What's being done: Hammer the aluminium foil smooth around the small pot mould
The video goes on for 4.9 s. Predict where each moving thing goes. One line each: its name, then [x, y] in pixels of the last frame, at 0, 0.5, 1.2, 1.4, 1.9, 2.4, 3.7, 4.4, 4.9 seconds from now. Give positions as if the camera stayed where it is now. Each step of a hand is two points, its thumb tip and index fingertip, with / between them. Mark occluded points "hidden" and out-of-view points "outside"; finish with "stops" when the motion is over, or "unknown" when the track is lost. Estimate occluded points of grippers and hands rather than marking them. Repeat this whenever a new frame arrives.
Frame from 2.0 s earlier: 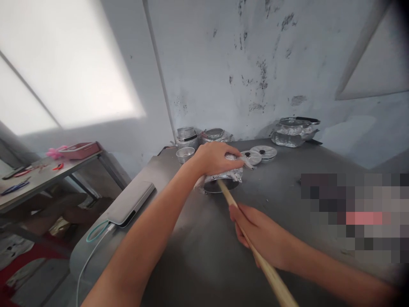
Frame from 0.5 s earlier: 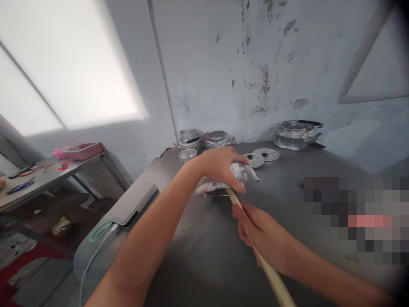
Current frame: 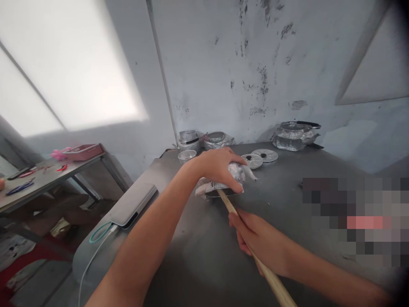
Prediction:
wooden-handled hammer: [242, 227] [245, 228] [245, 225] [244, 229] [244, 227] [248, 227] [259, 178] stops
left hand: [243, 191]/[248, 167] [243, 191]/[248, 166] [243, 191]/[248, 166] [242, 191]/[248, 166] [242, 190]/[248, 166] [242, 190]/[247, 166] [210, 151]/[213, 162] [218, 153]/[222, 164] [219, 154]/[221, 165]
right hand: [230, 212]/[236, 230] [229, 211]/[232, 228] [231, 208]/[234, 227] [232, 211]/[232, 228] [232, 208]/[234, 227] [233, 205]/[237, 225] [241, 192]/[255, 191] [243, 193]/[253, 188] [243, 195]/[253, 190]

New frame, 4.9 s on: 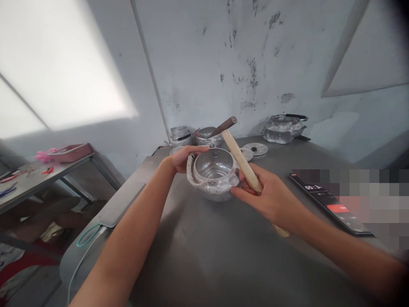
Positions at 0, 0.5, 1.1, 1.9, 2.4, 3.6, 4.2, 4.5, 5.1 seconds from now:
small wrapped metal kettle with white handle: [215, 173] [210, 173] [203, 173] [213, 175] [212, 177] stops
wooden-handled hammer: [247, 171] [243, 184] [244, 204] [250, 215] [250, 221] [242, 223] [246, 220] [241, 223] [247, 218]
right hand: [231, 188]/[241, 183] [232, 189]/[248, 197] [230, 200]/[238, 215] [235, 209]/[246, 231] [235, 210]/[242, 228] [236, 220]/[221, 199] [236, 217]/[223, 196] [236, 218]/[224, 199] [239, 215]/[228, 194]

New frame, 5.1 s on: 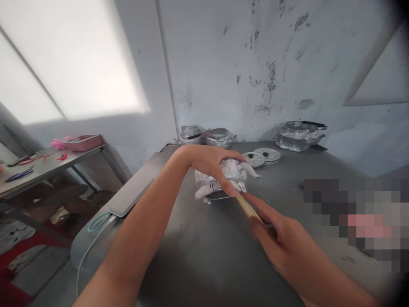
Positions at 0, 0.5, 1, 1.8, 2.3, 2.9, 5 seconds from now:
small wrapped metal kettle with white handle: [222, 178] [223, 178] [223, 178] [223, 177] [222, 176] [217, 167] [221, 169]
wooden-handled hammer: [258, 223] [255, 225] [251, 226] [256, 223] [254, 226] [243, 216] hidden
left hand: [236, 196]/[249, 161] [236, 196]/[249, 161] [236, 195]/[249, 162] [237, 196]/[249, 161] [234, 189]/[243, 149] [225, 179]/[234, 146] [231, 179]/[234, 147]
right hand: [250, 219]/[238, 197] [250, 219]/[239, 199] [248, 221]/[236, 203] [249, 222]/[238, 202] [242, 217]/[236, 210] [228, 201]/[230, 212] unknown

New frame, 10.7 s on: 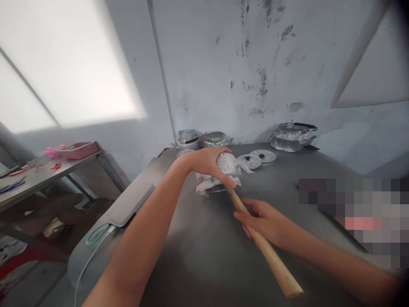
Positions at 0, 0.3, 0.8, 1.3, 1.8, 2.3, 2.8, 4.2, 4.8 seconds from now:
left hand: [231, 183]/[234, 151] [232, 184]/[234, 150] [230, 183]/[232, 150] [233, 187]/[236, 152] [232, 187]/[236, 152] [233, 186]/[236, 152] [232, 186]/[237, 152] [237, 191]/[236, 152] [235, 188]/[237, 151]
right hand: [233, 212]/[238, 218] [236, 212]/[236, 215] [241, 210]/[241, 218] [236, 207]/[233, 213] [231, 211]/[229, 215] [233, 207]/[236, 219] [234, 206]/[231, 218] stops

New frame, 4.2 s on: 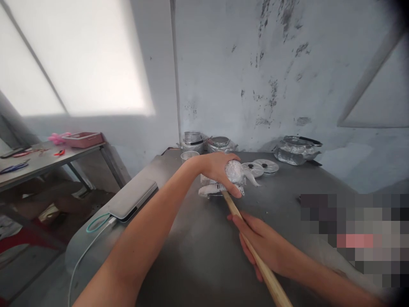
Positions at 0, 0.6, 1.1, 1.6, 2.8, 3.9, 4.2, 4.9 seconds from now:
wooden-handled hammer: [243, 229] [245, 226] [247, 226] [247, 228] [243, 230] [253, 215] [253, 217] [251, 221]
left hand: [240, 197]/[242, 159] [239, 194]/[242, 158] [237, 192]/[241, 159] [236, 191]/[241, 159] [235, 191]/[241, 159] [236, 188]/[241, 158] [238, 189]/[240, 158] [240, 195]/[240, 158]
right hand: [233, 214]/[229, 223] [234, 212]/[231, 222] [236, 209]/[232, 219] [236, 210]/[232, 221] [233, 215]/[230, 226] [254, 219]/[238, 197] [250, 218]/[234, 195] [251, 224]/[238, 200]

